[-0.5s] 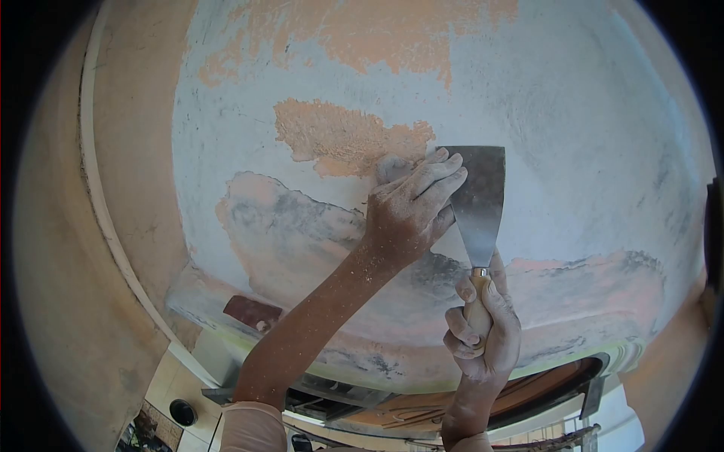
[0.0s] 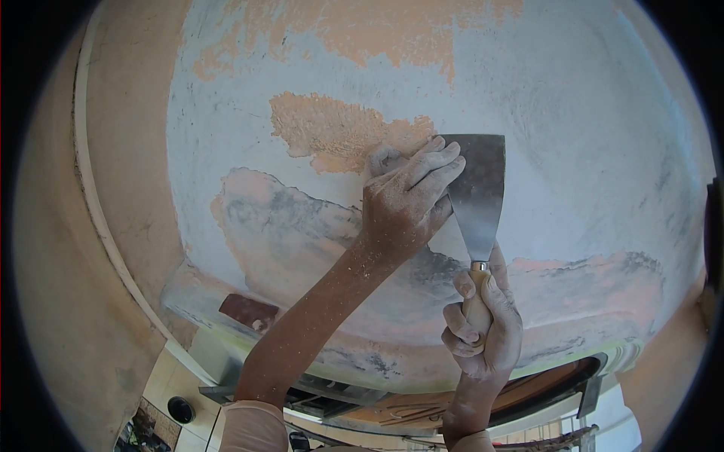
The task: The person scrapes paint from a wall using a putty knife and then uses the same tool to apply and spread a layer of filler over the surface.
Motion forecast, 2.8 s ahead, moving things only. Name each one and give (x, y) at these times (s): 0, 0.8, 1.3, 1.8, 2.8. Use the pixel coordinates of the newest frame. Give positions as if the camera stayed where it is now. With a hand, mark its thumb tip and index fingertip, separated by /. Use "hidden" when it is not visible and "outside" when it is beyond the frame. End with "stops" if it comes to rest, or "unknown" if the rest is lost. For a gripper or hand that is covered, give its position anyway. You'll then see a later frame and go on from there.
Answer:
wide metal putty knife with wooden handle: (478, 228) (477, 220) (474, 210) (472, 208) (477, 233)
left hand: (445, 191)/(458, 168) (442, 184)/(456, 163) (432, 169)/(453, 151) (435, 171)/(448, 150) (440, 186)/(460, 168)
right hand: (492, 280)/(482, 236) (490, 272)/(480, 230) (487, 262)/(476, 220) (486, 261)/(475, 218) (490, 278)/(482, 236)

